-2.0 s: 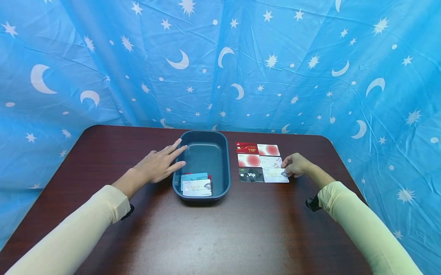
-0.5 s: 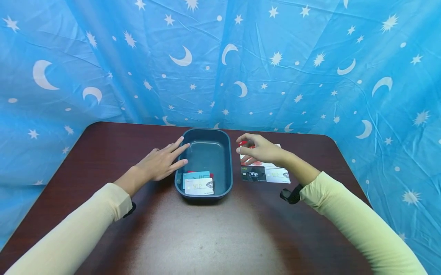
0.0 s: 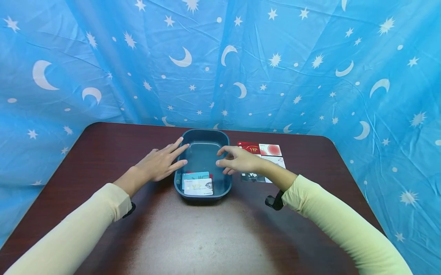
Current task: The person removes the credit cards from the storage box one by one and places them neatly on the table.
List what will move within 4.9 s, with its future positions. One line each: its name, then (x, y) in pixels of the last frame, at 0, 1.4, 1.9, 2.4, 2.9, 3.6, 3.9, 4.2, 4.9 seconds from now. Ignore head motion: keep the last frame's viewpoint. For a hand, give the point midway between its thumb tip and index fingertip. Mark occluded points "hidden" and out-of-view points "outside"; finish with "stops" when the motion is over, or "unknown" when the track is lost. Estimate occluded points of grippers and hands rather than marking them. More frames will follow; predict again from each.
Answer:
right hand: (212, 161) (196, 180) (193, 179) (191, 178) (193, 175) (190, 172) (189, 169) (190, 168) (192, 175)

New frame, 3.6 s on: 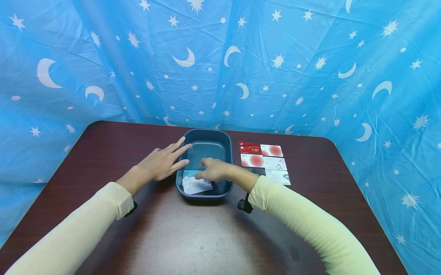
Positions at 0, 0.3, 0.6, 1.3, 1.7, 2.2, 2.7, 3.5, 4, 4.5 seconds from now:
white VIP card: (197, 185) (197, 185) (197, 184) (197, 183) (196, 182) (208, 174) (226, 163) (252, 167) (258, 181) (258, 188)
right hand: (192, 172) (191, 169) (192, 168) (194, 175) (195, 176) (207, 165) (229, 155) (257, 162) (260, 177) (260, 183)

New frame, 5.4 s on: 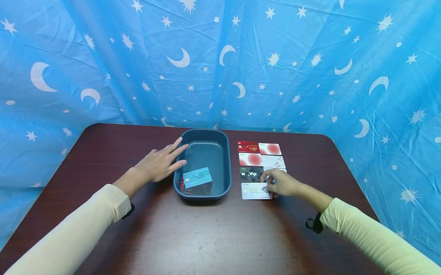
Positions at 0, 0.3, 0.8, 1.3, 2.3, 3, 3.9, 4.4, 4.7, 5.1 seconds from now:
right hand: (258, 187) (258, 186) (258, 185) (248, 164) (207, 157) (199, 163) (191, 165) (194, 165) stops

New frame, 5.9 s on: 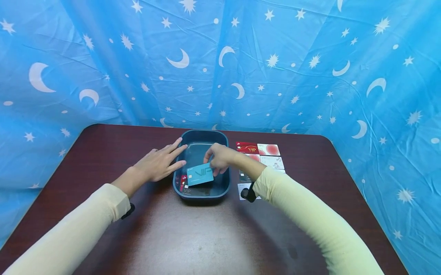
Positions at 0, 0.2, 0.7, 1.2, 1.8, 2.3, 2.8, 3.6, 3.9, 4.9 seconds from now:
teal VIP card: (200, 174) (209, 174) (233, 169) (263, 171) (281, 181) (281, 190) (280, 191) stops
right hand: (202, 166) (210, 165) (236, 161) (266, 164) (283, 174) (283, 183) (284, 185) (282, 184) (273, 172) (211, 159)

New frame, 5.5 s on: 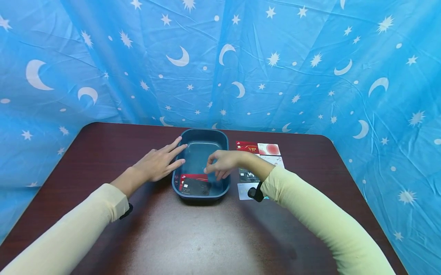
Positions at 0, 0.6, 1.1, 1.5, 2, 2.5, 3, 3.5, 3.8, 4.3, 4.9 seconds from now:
black VIP card: (196, 187) (196, 187) (195, 185) (193, 185) (192, 184) (193, 182) (193, 182) (193, 181) (193, 180) (198, 172) (220, 172)
right hand: (201, 172) (195, 180) (190, 176) (189, 172) (190, 169) (191, 167) (192, 169) (193, 170) (193, 170) (201, 163) (225, 163)

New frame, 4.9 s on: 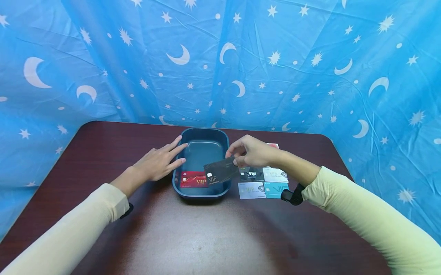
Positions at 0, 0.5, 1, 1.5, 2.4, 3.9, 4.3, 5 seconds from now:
black VIP card: (221, 171) (239, 184) (252, 199) (257, 210) stops
right hand: (226, 163) (243, 175) (257, 190) (262, 203) (261, 203) (206, 155) (202, 162) (196, 167)

